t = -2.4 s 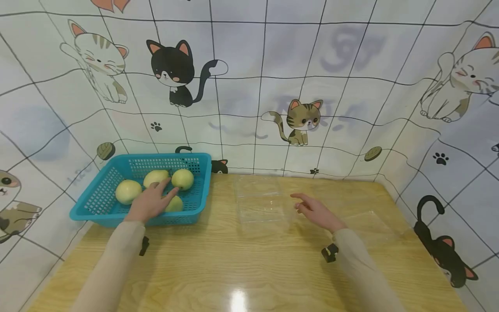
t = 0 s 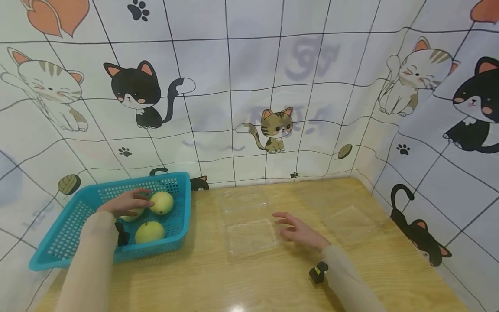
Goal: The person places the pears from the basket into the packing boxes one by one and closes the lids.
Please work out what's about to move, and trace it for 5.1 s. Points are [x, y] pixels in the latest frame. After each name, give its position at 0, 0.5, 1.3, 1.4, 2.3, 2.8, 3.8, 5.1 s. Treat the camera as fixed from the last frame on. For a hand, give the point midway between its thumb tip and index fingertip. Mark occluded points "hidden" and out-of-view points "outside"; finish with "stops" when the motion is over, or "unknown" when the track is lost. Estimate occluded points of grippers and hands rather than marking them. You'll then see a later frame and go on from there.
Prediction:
pale yellow pear: [161, 203] [161, 203] [160, 202] [159, 203] [147, 197] [141, 193] [149, 192] [164, 191]
left hand: [156, 199] [159, 198] [162, 200] [161, 201] [149, 191] [143, 186] [152, 186] [167, 184]

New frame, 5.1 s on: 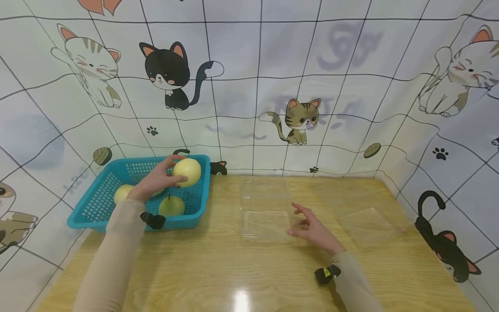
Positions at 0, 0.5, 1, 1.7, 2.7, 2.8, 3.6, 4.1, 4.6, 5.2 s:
pale yellow pear: [186, 172] [194, 173] [203, 176] [213, 181] [224, 186] [225, 187] [237, 196] [244, 201] [251, 206] [260, 211]
left hand: [189, 167] [197, 169] [205, 172] [215, 177] [226, 182] [227, 183] [238, 192] [247, 198] [253, 203] [264, 207]

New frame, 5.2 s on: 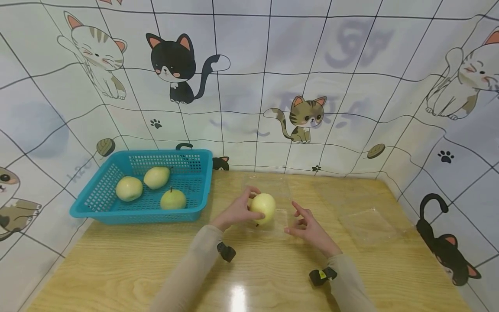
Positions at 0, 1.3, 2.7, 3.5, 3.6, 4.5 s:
pale yellow pear: [262, 208] [278, 214] [275, 213] [277, 215] stops
left hand: [266, 204] [281, 210] [279, 211] [283, 211] stops

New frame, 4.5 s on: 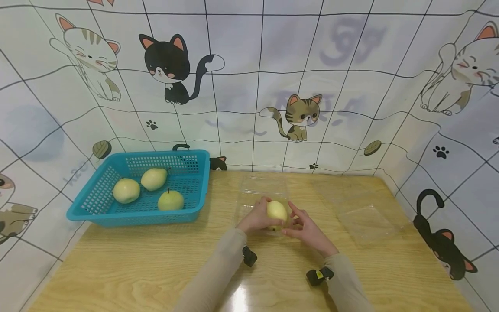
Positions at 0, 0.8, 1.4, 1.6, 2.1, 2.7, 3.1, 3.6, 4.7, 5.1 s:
left hand: [280, 212] [277, 209] [267, 204] [264, 202] [254, 196] [237, 189] [225, 183] [198, 175] [176, 189] [175, 192]

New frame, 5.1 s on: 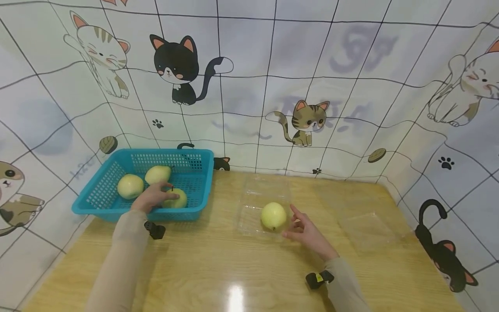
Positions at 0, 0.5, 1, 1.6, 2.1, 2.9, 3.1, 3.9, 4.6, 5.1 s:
yellow-green pear with stem: [175, 198] [174, 192] [170, 186] [171, 182] [175, 180] [189, 181] [193, 181] [213, 182] [228, 189] [240, 200]
left hand: [178, 191] [175, 184] [168, 175] [168, 170] [174, 168] [190, 170] [196, 171] [217, 173] [233, 180] [247, 192]

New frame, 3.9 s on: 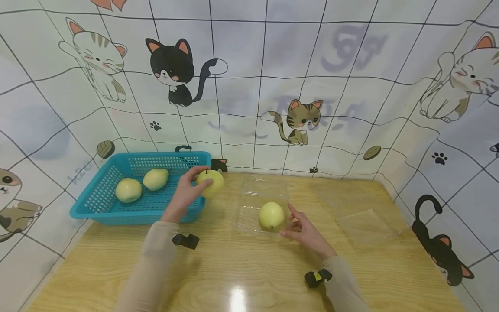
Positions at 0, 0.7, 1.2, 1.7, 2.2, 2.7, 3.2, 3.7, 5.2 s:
yellow-green pear with stem: [210, 183] [224, 190] [237, 200] [248, 208] [252, 215] stops
left hand: [214, 173] [230, 181] [244, 192] [256, 202] [260, 209] [257, 211] [255, 207] [257, 217] [257, 210]

